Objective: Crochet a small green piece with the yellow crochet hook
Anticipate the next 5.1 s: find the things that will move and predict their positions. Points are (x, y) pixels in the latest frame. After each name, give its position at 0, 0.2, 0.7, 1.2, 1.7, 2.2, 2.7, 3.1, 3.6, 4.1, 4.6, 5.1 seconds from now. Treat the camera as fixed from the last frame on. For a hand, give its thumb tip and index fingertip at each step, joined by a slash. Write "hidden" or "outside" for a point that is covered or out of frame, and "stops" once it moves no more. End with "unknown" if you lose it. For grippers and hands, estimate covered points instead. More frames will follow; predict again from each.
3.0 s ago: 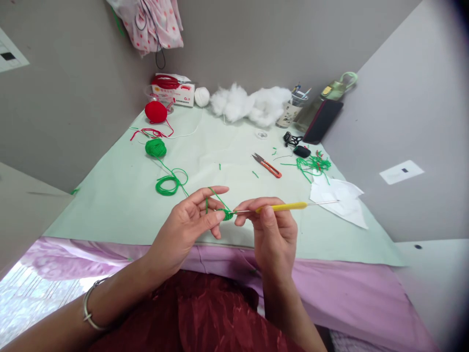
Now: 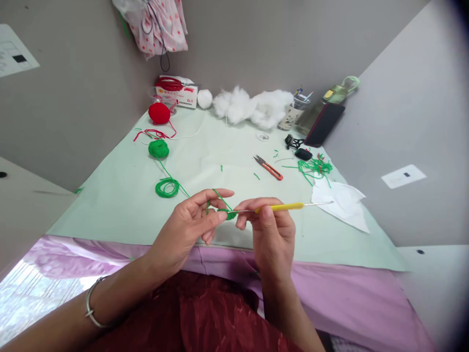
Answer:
yellow crochet hook: (282, 207) (283, 238) (287, 216) (288, 223) (280, 209) (271, 201) (279, 204) (282, 238) (289, 222) (288, 215) (276, 231) (278, 207)
right hand: (263, 205)/(248, 209) (250, 224)/(238, 219) (258, 211)/(244, 212) (254, 214)/(242, 211) (258, 206)/(248, 207) (263, 199)/(252, 207) (264, 202)/(250, 207) (251, 225)/(240, 215) (258, 214)/(245, 212) (266, 211)/(253, 214) (247, 215)/(239, 209) (261, 205)/(250, 208)

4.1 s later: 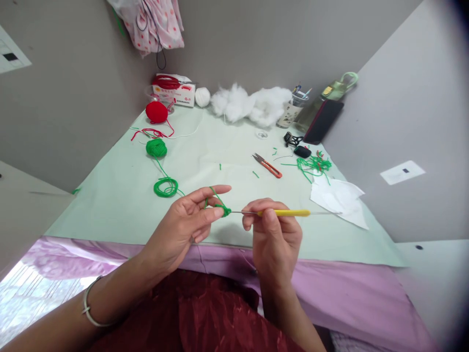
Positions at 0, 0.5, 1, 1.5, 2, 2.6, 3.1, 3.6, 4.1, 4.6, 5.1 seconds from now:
yellow crochet hook: (286, 212) (274, 228) (277, 205) (270, 250) (276, 217) (275, 214) (284, 226) (291, 217) (274, 234) (276, 205) (285, 210)
right hand: (264, 209)/(251, 212) (245, 213)/(237, 207) (259, 203)/(248, 206) (239, 226)/(229, 217) (250, 209)/(237, 208) (249, 206)/(240, 206) (253, 218)/(240, 213) (260, 212)/(245, 210) (248, 216)/(239, 210) (259, 202)/(246, 204) (263, 208)/(249, 208)

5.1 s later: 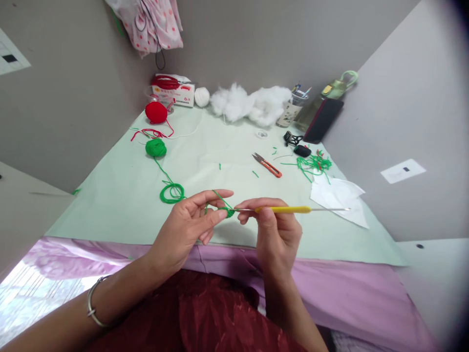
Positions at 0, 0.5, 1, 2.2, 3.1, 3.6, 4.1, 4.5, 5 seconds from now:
yellow crochet hook: (284, 209) (241, 257) (260, 247) hidden (235, 148) (237, 145) (238, 143) (235, 155) (243, 151)
small green crochet piece: (229, 212) (227, 211) (226, 209) (229, 149) (223, 158) (223, 153) (221, 159) (218, 163) (224, 153)
left hand: (231, 210)/(232, 196) (233, 210)/(233, 190) (236, 208)/(236, 187) (236, 147)/(235, 145) (226, 147)/(230, 154) (226, 142)/(231, 152) (222, 150)/(229, 158) (222, 153)/(226, 161) (228, 146)/(232, 155)
right hand: (262, 208)/(248, 208) (236, 224)/(224, 214) (239, 219)/(228, 212) unknown

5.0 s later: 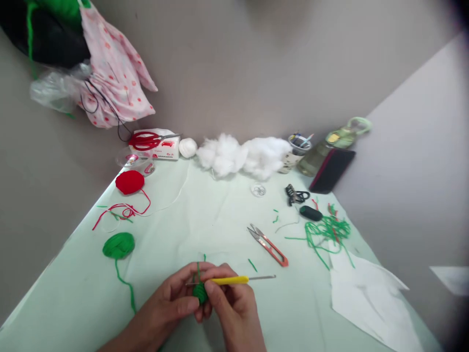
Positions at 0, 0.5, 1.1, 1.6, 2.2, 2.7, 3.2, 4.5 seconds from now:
yellow crochet hook: (229, 281) hidden hidden hidden outside outside outside outside
small green crochet piece: (199, 292) outside outside outside (194, 345) (191, 333) (202, 333) (199, 337)
left hand: (203, 298)/(216, 272) outside/(210, 333) outside outside/(206, 298) outside/(214, 283) (205, 346)/(212, 269) (201, 333)/(220, 276) (204, 341)/(213, 264)
right hand: (208, 280)/(201, 284) outside unknown

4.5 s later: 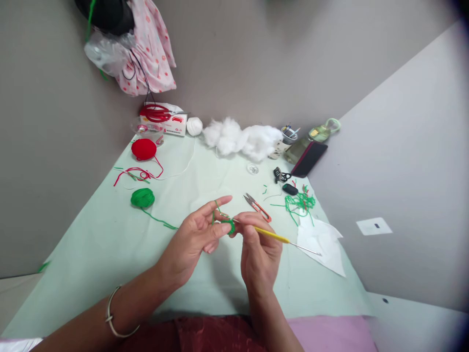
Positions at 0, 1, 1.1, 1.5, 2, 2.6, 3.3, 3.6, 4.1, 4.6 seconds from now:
yellow crochet hook: (270, 234) (256, 259) (278, 244) (272, 228) (276, 222) (271, 256) (273, 236) (265, 249) (271, 224) (243, 274)
left hand: (238, 219)/(233, 197) (235, 223)/(233, 200) (235, 221)/(236, 205) (235, 229)/(234, 205) (233, 227)/(233, 206) (228, 226)/(228, 209) (233, 227)/(233, 209) (229, 221)/(232, 209) (225, 225)/(229, 212) (226, 225)/(226, 208)
right hand: (244, 225)/(240, 222) (243, 229)/(236, 225) (250, 228)/(242, 225) (246, 222)/(238, 221) (259, 216)/(248, 221) (243, 236)/(231, 234) (244, 226)/(235, 225) (241, 234)/(232, 229) (254, 220)/(242, 224) (233, 241)/(223, 233)

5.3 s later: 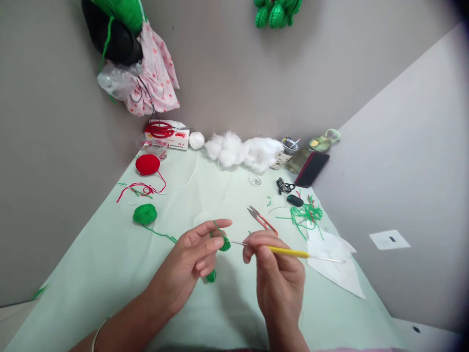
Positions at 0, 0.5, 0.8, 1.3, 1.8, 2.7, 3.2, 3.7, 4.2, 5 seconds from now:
yellow crochet hook: (286, 251) (281, 247) (247, 296) (264, 276) (278, 247) (277, 255) (284, 274) (273, 257) (278, 255) (288, 271)
small green crochet piece: (224, 243) (225, 246) (221, 247) (225, 242) (232, 247) (232, 253) (228, 251) (230, 251) (232, 252) (226, 249)
left hand: (229, 237)/(232, 225) (228, 240)/(228, 226) (230, 242)/(225, 224) (234, 238)/(231, 222) (233, 240)/(234, 228) (233, 248)/(234, 231) (233, 246)/(230, 228) (234, 247)/(234, 230) (232, 247)/(235, 233) (230, 244)/(232, 230)
right hand: (257, 246)/(245, 245) (258, 243)/(242, 246) (237, 263)/(223, 253) (241, 249)/(229, 243) (251, 241)/(240, 241) (255, 247)/(243, 248) (251, 260)/(237, 252) (251, 249)/(238, 248) (256, 249)/(244, 248) (254, 256)/(241, 252)

